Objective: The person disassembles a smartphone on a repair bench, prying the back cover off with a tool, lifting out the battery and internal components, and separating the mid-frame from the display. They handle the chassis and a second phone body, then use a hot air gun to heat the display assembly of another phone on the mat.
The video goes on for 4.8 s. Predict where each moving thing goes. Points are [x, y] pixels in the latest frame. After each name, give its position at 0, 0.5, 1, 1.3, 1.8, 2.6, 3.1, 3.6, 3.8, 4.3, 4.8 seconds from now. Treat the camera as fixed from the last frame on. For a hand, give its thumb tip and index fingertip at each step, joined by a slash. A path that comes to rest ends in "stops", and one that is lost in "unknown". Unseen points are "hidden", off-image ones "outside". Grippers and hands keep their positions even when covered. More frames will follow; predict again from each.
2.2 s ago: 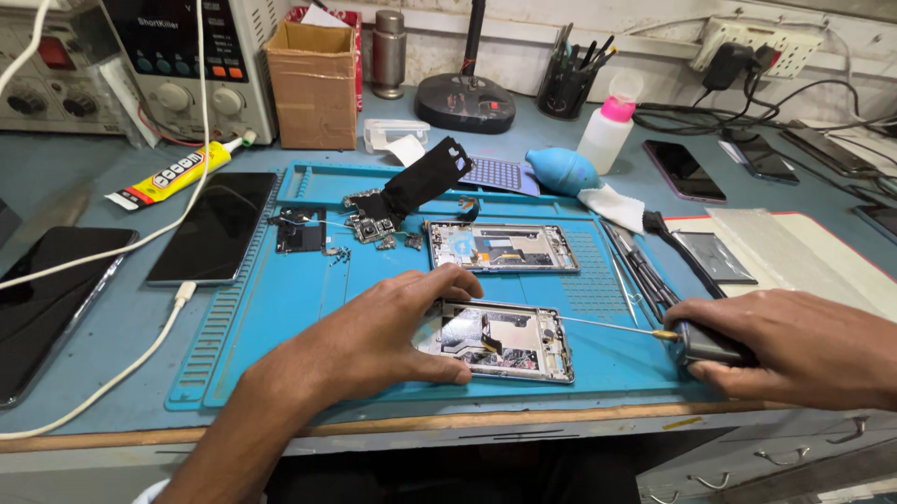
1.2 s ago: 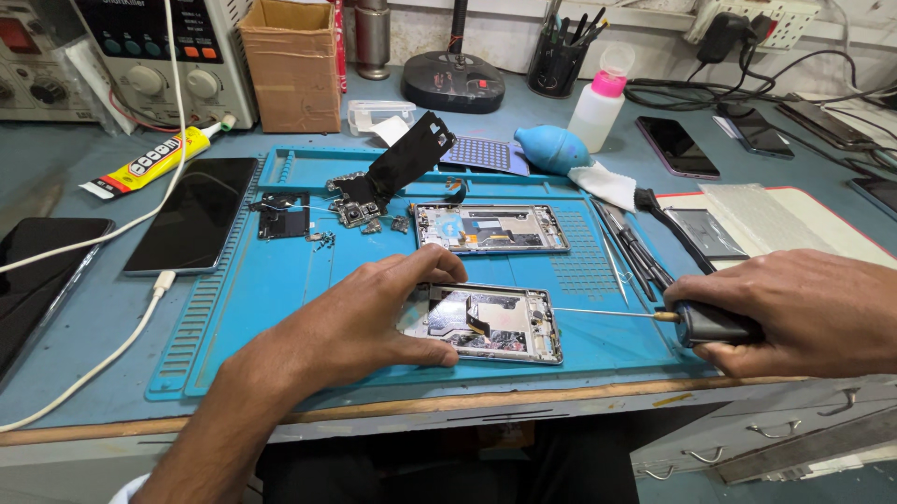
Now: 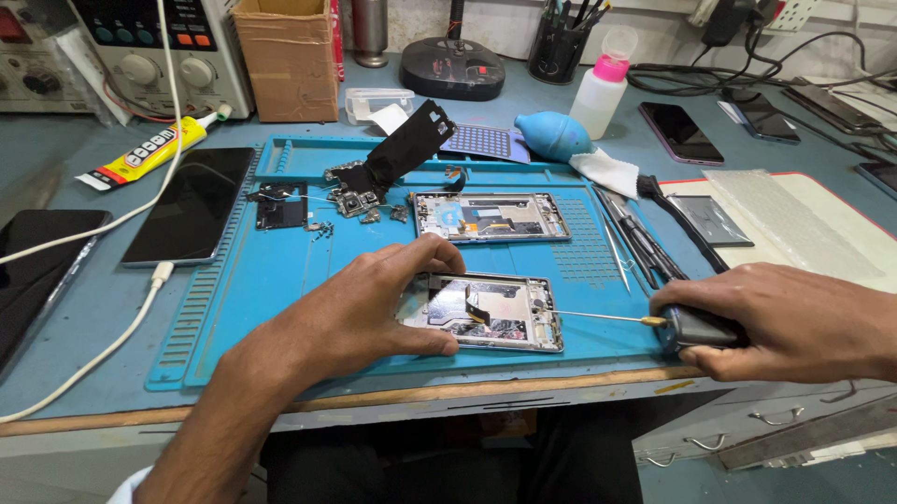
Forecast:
black rotary tool with long metal rod: [683, 326] [696, 341] [697, 349] [697, 349] [701, 353] [707, 354] [707, 363] [697, 452] [708, 475] [710, 433] [712, 397]
left hand: [452, 355]/[463, 268] [451, 352]/[460, 270] [452, 355]/[461, 272] [451, 353]/[460, 271] [456, 351]/[456, 271] [470, 345]/[463, 260] [479, 344]/[466, 267] [556, 455]/[569, 397] [528, 482]/[497, 461] [418, 499]/[399, 486] [321, 345]/[309, 335]
right hand: [695, 354]/[658, 308] [716, 372]/[669, 329] [718, 380]/[672, 338] [720, 381]/[672, 338] [719, 384]/[672, 338] [703, 386]/[677, 343] [701, 395]/[688, 349] outside/[658, 419] outside/[669, 441] outside/[701, 490] [684, 422]/[686, 378]

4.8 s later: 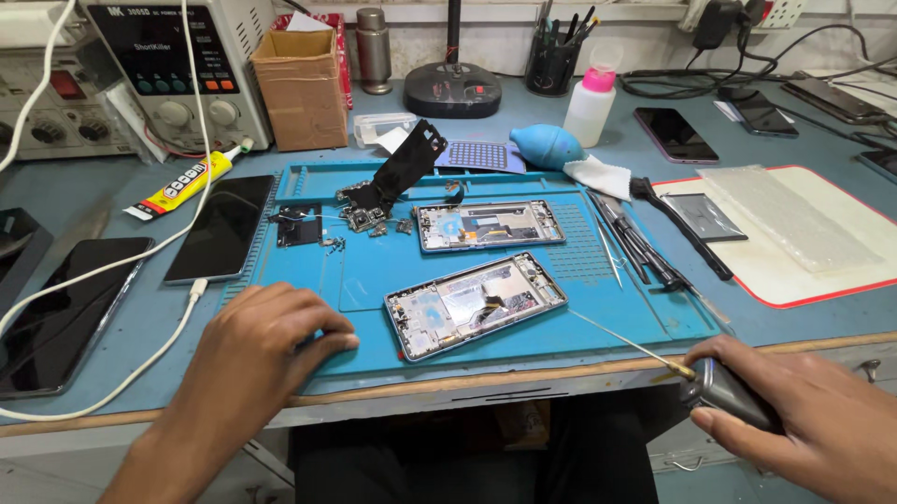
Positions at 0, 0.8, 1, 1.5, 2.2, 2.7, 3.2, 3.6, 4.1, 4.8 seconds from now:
opened phone chassis: [475, 305] [475, 305] [494, 311] stops
black rotary tool with long metal rod: [715, 388] [730, 357] [747, 345] [763, 352] [757, 343] [745, 340] [738, 342] [729, 343] [717, 341] [709, 340]
left hand: [338, 349]/[327, 341] [438, 371]/[421, 265] [438, 373]/[443, 263] [431, 362]/[445, 257] [430, 354]/[443, 261] stops
right hand: [688, 413]/[690, 372] [720, 390]/[720, 352] [746, 379]/[731, 337] [780, 389]/[739, 334] [771, 376]/[729, 323] [761, 376]/[722, 322] [758, 379]/[717, 324] [752, 378]/[708, 319] [745, 378]/[699, 324] [734, 375]/[688, 325]

